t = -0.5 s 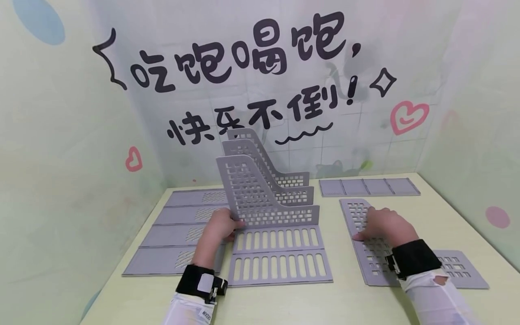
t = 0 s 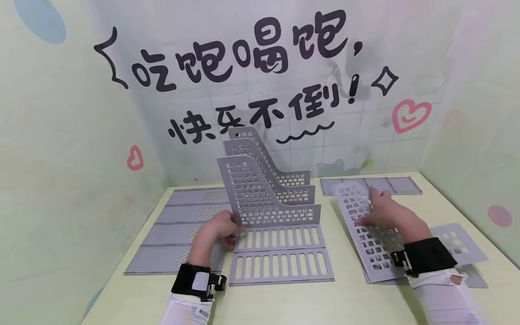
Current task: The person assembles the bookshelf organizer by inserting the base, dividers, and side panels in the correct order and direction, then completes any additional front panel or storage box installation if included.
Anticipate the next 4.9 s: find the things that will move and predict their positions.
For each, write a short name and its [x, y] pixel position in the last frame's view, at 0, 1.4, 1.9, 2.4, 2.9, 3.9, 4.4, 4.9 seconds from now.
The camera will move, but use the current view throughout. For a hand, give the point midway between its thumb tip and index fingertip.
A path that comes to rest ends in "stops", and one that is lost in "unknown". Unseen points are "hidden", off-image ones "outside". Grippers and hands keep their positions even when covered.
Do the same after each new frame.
gray file rack with slotted base and dividers: [273, 214] [273, 213] [272, 213] [264, 211] [264, 211] [274, 201] stops
gray perforated L-shaped divider: [386, 239] [358, 215] [325, 216] [302, 221] [302, 220] [268, 221] [260, 223] [259, 222]
left hand: [235, 229] [231, 245] [231, 245] [231, 246] [231, 246] [230, 246] [230, 243] [232, 248]
right hand: [358, 203] [360, 220] [330, 232] [322, 241] [350, 239] [317, 240] [309, 240] [304, 239]

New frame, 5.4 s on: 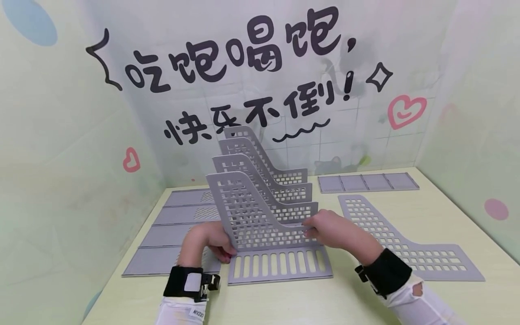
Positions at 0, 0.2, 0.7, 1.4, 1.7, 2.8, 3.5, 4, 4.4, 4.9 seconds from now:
gray perforated L-shaped divider: [258, 220] [257, 220] [263, 214] [264, 209] stops
gray perforated L-shaped side panel: [392, 244] [392, 244] [392, 244] [392, 244] [379, 249] [376, 228] [373, 225] [368, 227] stops
left hand: [230, 250] [231, 250] [236, 240] [238, 234] [238, 235] [236, 240] [232, 256] stops
right hand: [302, 236] [302, 236] [304, 231] [338, 213] [353, 219] [359, 194] [367, 199] [363, 205] [369, 204] [368, 209]

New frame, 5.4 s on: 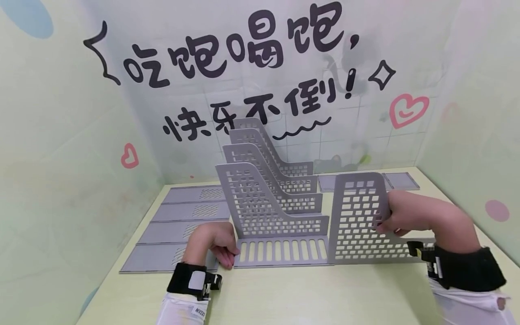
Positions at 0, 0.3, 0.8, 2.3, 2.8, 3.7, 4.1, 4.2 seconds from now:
gray file rack with slotted base and dividers: [275, 195] [275, 195] [271, 183] [273, 181] [274, 192] stops
gray perforated L-shaped divider: [262, 209] [262, 209] [262, 209] [262, 209] [262, 209] [262, 209] [254, 185] [253, 187]
gray perforated L-shaped side panel: [367, 229] [346, 231] [304, 234] [287, 233] [260, 237] [257, 239] stops
left hand: [231, 256] [231, 256] [231, 256] [230, 257] [232, 255] [225, 246] [199, 181] [199, 170]
right hand: [368, 232] [351, 236] [313, 237] [346, 240] [320, 244] [314, 222] stops

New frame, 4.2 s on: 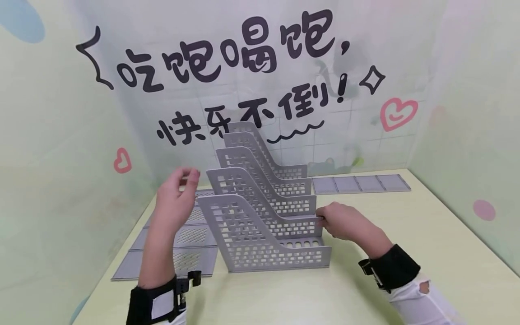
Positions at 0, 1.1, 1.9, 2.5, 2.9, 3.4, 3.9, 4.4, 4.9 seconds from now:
gray file rack with slotted base and dividers: [269, 196] [275, 195] [298, 199] [304, 204] stops
gray perforated L-shaped divider: [248, 190] [271, 219] [286, 227] [287, 233] [287, 236] [285, 242] [281, 237] stops
gray perforated L-shaped side panel: [252, 242] [272, 257] [302, 256] [308, 257] stops
left hand: [194, 173] [202, 198] [209, 225] [219, 232] [205, 226] [214, 243] [220, 248] stops
right hand: [312, 225] [329, 192] [335, 165] [328, 166] [327, 169] stops

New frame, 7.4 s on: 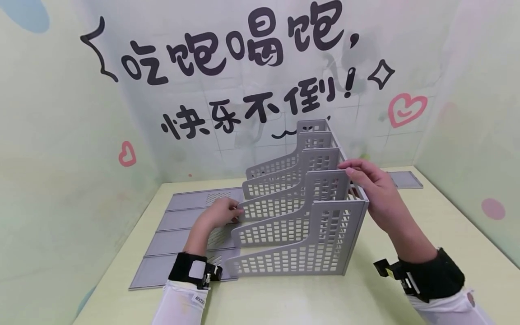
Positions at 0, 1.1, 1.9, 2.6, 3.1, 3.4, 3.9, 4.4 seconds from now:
left hand: [236, 214] [233, 213] [234, 213] [235, 189] [237, 193] [233, 196] [235, 196] [230, 179]

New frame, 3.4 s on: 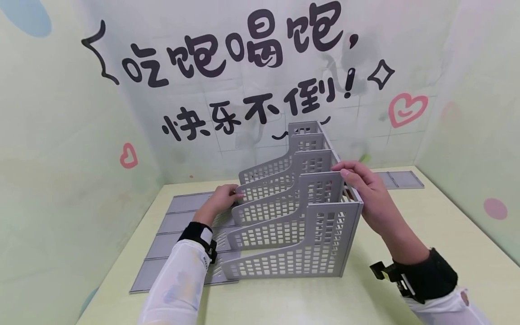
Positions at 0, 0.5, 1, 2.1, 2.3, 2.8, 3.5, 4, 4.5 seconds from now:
left hand: [234, 197] [236, 197] [231, 180] [233, 186] [225, 184] [219, 227] [218, 267] [213, 263] [212, 242]

